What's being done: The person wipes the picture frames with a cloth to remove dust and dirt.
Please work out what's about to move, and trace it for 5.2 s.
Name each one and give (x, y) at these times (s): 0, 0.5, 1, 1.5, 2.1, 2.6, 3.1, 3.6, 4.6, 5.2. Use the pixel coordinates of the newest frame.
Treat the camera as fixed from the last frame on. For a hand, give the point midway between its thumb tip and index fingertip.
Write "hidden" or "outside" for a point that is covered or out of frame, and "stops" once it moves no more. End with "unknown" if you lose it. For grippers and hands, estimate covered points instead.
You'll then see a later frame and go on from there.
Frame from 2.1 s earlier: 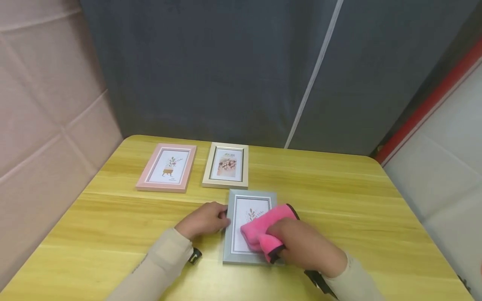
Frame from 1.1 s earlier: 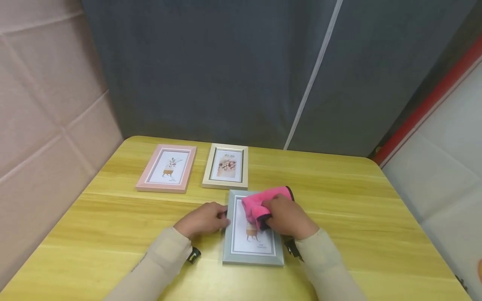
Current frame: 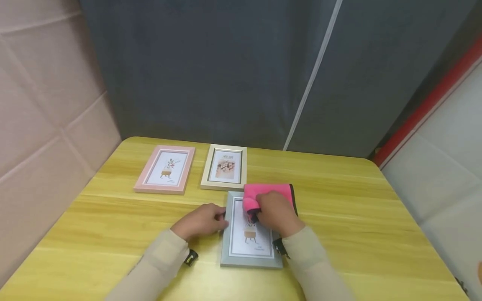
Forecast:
pink cleaning cloth: (269, 199) (256, 198) (279, 198) (267, 199) (262, 197) (274, 199) (258, 199) (276, 198) (247, 215) (243, 246)
right hand: (259, 214) (249, 217) (274, 210) (257, 214) (262, 211) (264, 212) (252, 215) (271, 209) (249, 228) (234, 267)

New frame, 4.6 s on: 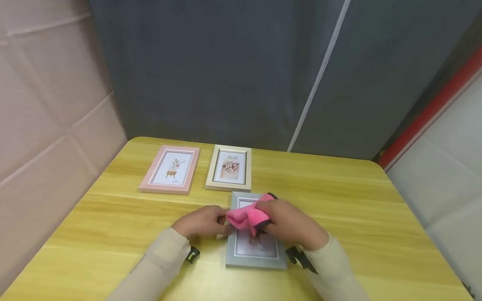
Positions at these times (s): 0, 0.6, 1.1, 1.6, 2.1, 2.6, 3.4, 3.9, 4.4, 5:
pink cleaning cloth: (252, 215) (248, 246) (256, 220) (253, 205) (255, 234) (255, 231) (255, 207) (255, 206) (257, 237) (263, 243)
right hand: (254, 228) (239, 267) (244, 237) (241, 220) (256, 257) (245, 252) (244, 222) (247, 225) (260, 263) (261, 273)

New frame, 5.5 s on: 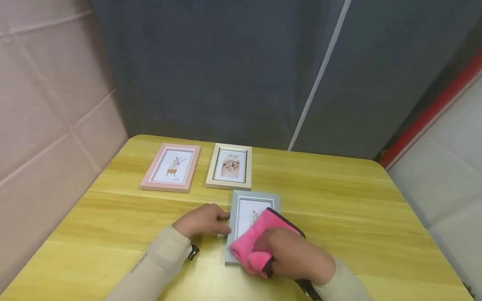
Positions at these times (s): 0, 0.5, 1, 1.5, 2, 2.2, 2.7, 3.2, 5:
pink cleaning cloth: (266, 240) (256, 242) (277, 239) (254, 240) (266, 239) (274, 238) (319, 202) (332, 202) (333, 203)
left hand: (230, 228) (231, 227) (230, 227) (230, 227) (230, 227) (230, 227) (230, 227) (222, 234) unknown
right hand: (261, 268) (249, 267) (274, 264) (245, 265) (262, 269) (270, 266) (309, 215) (322, 208) (322, 208)

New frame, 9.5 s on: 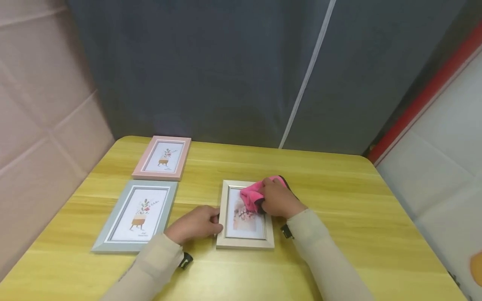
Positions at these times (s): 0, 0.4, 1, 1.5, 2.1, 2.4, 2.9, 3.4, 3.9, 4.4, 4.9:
pink cleaning cloth: (264, 193) (265, 192) (266, 231) (265, 227) (265, 213) (265, 204) (265, 195) (265, 194) (266, 202) (266, 227) (264, 214)
right hand: (261, 204) (261, 205) (262, 254) (262, 244) (261, 225) (260, 216) (258, 203) (258, 203) (263, 216) (265, 248) (263, 228)

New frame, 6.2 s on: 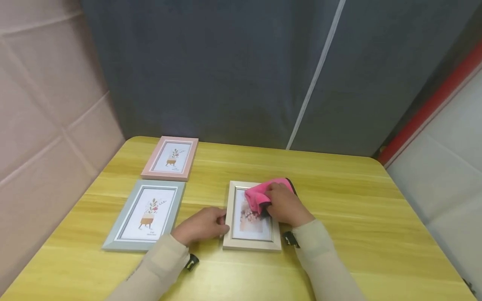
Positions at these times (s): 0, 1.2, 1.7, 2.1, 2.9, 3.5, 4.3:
pink cleaning cloth: (270, 195) (266, 192) (271, 193) (284, 197) (260, 194) (288, 197) (260, 195)
cream picture frame: (252, 215) (259, 221) stops
left hand: (224, 231) (230, 238) (230, 238) (231, 238) (233, 237) (232, 238) (230, 240)
right hand: (267, 204) (260, 209) (270, 203) (273, 206) (255, 208) (277, 206) (255, 210)

